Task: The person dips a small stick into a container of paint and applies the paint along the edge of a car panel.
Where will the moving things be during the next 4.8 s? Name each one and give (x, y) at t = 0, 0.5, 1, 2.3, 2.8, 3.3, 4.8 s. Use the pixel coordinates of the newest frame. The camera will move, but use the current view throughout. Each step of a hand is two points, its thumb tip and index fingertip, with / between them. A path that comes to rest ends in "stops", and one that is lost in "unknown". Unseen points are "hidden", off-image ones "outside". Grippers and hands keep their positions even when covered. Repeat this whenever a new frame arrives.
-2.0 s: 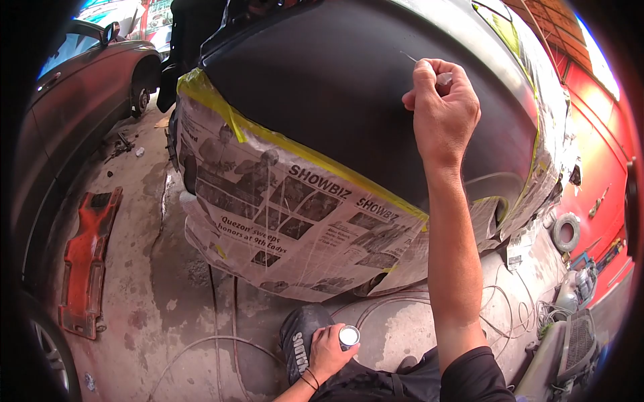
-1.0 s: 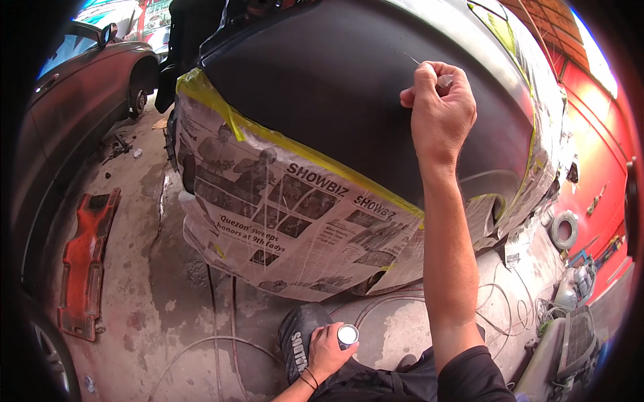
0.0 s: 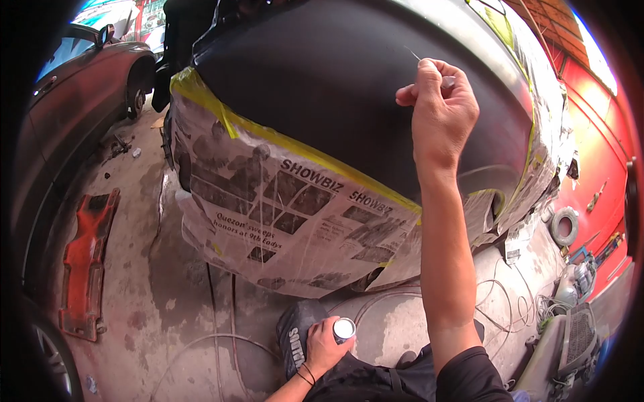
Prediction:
small open paint can: (343, 331) (335, 289) (338, 288) (348, 330) stops
thin touch-up stick: (418, 58) (352, 283) (346, 283) (387, 37) (389, 36) (368, 27) (394, 72)
left hand: (353, 338)/(338, 318) (344, 300)/(327, 274) (348, 300)/(332, 272) (357, 337)/(343, 318) stops
right hand: (423, 63)/(419, 70) (358, 276)/(361, 273) (353, 278)/(357, 276) (393, 37)/(392, 49) (397, 38)/(393, 49) (375, 28)/(374, 38) (403, 76)/(399, 83)

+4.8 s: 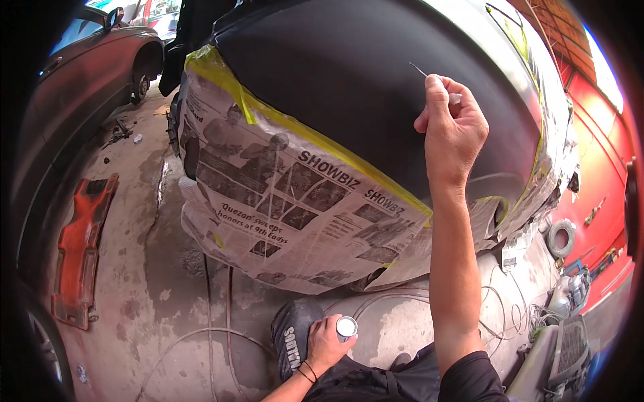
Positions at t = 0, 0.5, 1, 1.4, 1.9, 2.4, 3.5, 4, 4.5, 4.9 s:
thin touch-up stick: (422, 72) (418, 68) (426, 70) (417, 85) (420, 85) (416, 78) (415, 80) (418, 80) (440, 107) (404, 300)
right hand: (432, 77)/(426, 83) (427, 73)/(421, 80) (435, 76)/(426, 82) (427, 88)/(420, 96) (426, 87)/(422, 90) (422, 82)/(418, 87) (422, 83)/(418, 87) (424, 85)/(420, 88) (446, 121)/(439, 118) (399, 305)/(405, 304)

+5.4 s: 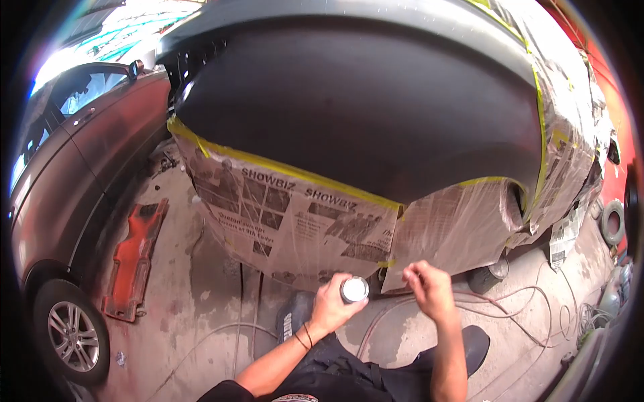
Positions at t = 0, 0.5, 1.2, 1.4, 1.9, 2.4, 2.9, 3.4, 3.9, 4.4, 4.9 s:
small open paint can: (353, 290) (363, 264) (341, 262) (335, 269) (341, 327) stops
thin touch-up stick: (406, 273) (383, 255) (355, 264) (362, 219) (361, 69) (357, 70) (361, 68) (310, 70) (309, 73) (322, 71) (361, 120)
left hand: (366, 301)/(350, 278) (374, 276)/(359, 247) (353, 274)/(335, 245) (347, 281)/(329, 256) (350, 336)/(338, 315) stops
right hand: (406, 274)/(409, 274) (391, 257)/(393, 254) (363, 269)/(363, 264) (363, 224)/(367, 221) (362, 70)/(369, 74) (358, 72)/(366, 76) (360, 70)/(366, 75) (311, 74)/(323, 77) (310, 76)/(322, 77) (325, 76)/(332, 78) (364, 124)/(369, 124)

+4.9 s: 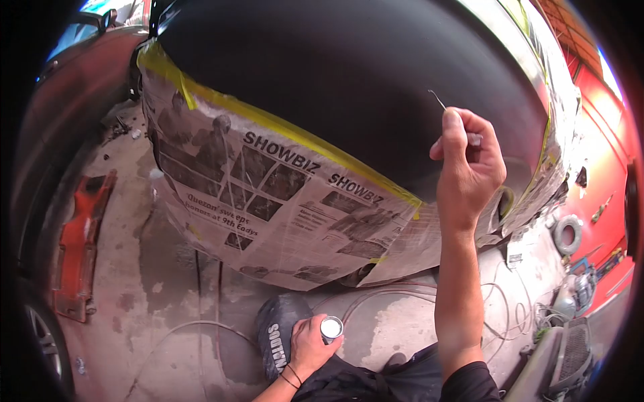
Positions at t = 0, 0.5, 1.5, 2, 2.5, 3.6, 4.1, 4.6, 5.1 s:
small open paint can: (331, 329) (344, 334) (342, 333) (339, 332) hidden (355, 292) (336, 322) stops
thin touch-up stick: (442, 106) (422, 69) (413, 67) (418, 68) (416, 66) (369, 295) (446, 116) (415, 67) (414, 66)
left hand: (341, 338)/(326, 317) (352, 343)/(339, 323) (352, 342)/(337, 320) (349, 341)/(334, 320) unknown
right hand: (448, 112)/(446, 114) (428, 76)/(430, 78) (420, 74)/(424, 76) (421, 76)/(426, 76) (425, 75)/(428, 75) (377, 290)/(382, 287) (453, 131)/(454, 130) (423, 73)/(424, 75) (424, 72)/(425, 76)

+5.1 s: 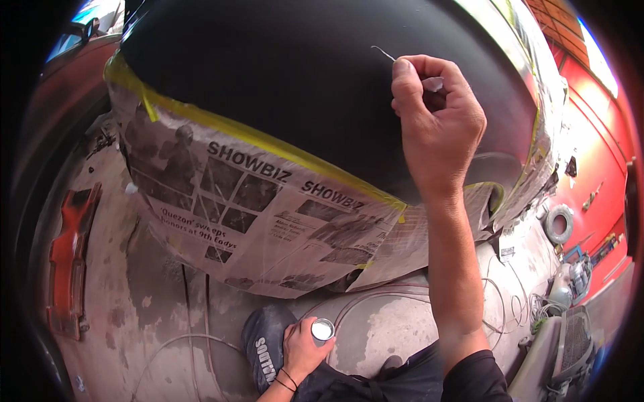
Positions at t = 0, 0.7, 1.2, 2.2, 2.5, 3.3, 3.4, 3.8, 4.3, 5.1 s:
small open paint can: (322, 332) (320, 332) (344, 337) (354, 351) (358, 356) (348, 340) (345, 338) (333, 336) (323, 337) (323, 335)
thin touch-up stick: (389, 57) (487, 137) (465, 217) (405, 277) (400, 273) (385, 115) (377, 94) (402, 53) (472, 123) (419, 203)
left hand: (333, 339)/(315, 319) (332, 341)/(316, 319) (351, 348)/(341, 325) unknown
right hand: (401, 63)/(403, 68) (493, 142)/(489, 142) (464, 227)/(465, 225) (407, 283)/(407, 281) (402, 280)/(402, 277) (392, 129)/(393, 127) (385, 106)/(387, 106) (411, 61)/(412, 68) (479, 131)/(473, 133) (426, 214)/(429, 212)

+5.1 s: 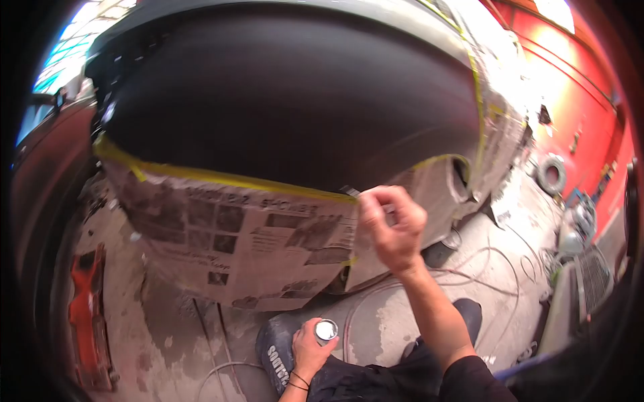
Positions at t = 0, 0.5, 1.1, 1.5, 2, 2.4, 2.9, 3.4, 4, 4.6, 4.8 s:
small open paint can: (325, 332) (324, 329) (358, 318) (430, 278) (514, 177) (535, 154) (591, 198) (606, 189) (589, 186) (550, 152) (536, 147)
thin touch-up stick: (353, 193) (389, 276) (408, 276) (473, 279) (530, 195) (512, 105) (512, 98) (587, 192) hidden hidden hidden
left hand: (336, 339)/(319, 321) (336, 338)/(319, 319) (375, 325)/(348, 306) (451, 281)/(406, 260) (530, 187)/(486, 159) (547, 169)/(515, 135) (589, 197)/(588, 196) (601, 188)/(606, 183) (591, 180)/(595, 176) (570, 202)/(567, 210) (577, 211)/(574, 212)
right hand: (361, 201)/(364, 198) (394, 279)/(396, 276) (411, 277)/(411, 279) (475, 277)/(472, 283) (533, 194)/(530, 203) (517, 106)/(515, 108) (517, 100)/(514, 105) (585, 190)/(587, 192) (580, 184)/(584, 195) (543, 145)/(548, 149) (529, 140)/(534, 146)

